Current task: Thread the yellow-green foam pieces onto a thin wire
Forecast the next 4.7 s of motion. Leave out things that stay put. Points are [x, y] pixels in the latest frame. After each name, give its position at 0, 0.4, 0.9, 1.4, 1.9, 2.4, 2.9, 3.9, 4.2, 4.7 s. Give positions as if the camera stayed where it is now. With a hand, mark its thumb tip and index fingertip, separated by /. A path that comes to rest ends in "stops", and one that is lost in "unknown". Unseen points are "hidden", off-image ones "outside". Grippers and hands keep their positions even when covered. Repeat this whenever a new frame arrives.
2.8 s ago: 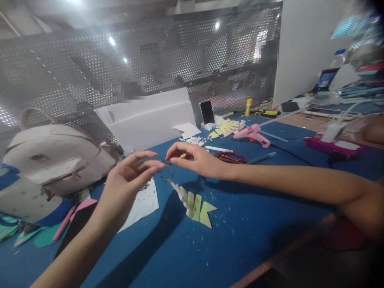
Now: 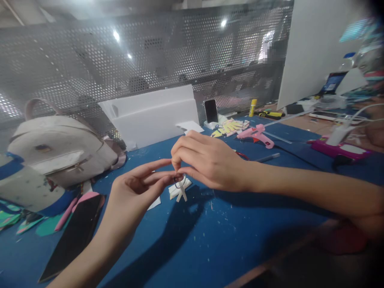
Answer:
yellow-green foam pieces strung on thin wire: [180, 189] [180, 189] [179, 189] [180, 189] [182, 190] [182, 191] [182, 193] [185, 203] stops
left hand: [174, 174]/[170, 161] [174, 174]/[171, 165] [174, 176]/[169, 168] [174, 176]/[170, 169] [174, 177]/[167, 170] [179, 179]/[168, 167] [179, 177]/[168, 168] [176, 186]/[175, 186] stops
right hand: [177, 169]/[179, 169] [180, 164]/[180, 169] [180, 164]/[182, 168] [180, 168]/[181, 170] [180, 177]/[176, 173] [178, 174]/[178, 172] [179, 171]/[179, 171] [184, 182]/[182, 183] stops

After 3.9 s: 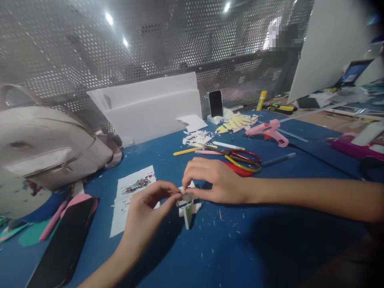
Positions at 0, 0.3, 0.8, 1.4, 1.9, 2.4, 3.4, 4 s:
yellow-green foam pieces strung on thin wire: [188, 209] [188, 210] [188, 209] [181, 205] [179, 201] [212, 137] [238, 113] [235, 123]
left hand: [180, 194]/[178, 195] [181, 195]/[180, 196] [180, 194]/[179, 196] [174, 183]/[174, 187] [157, 176]/[168, 175] [163, 184]/[174, 177] [170, 195]/[176, 188] [170, 197]/[177, 188]
right hand: [189, 190]/[188, 191] [189, 190]/[188, 191] [190, 188]/[188, 191] [185, 202]/[175, 190] [181, 216]/[168, 227] [202, 103]/[197, 111] [234, 99]/[237, 97] unknown

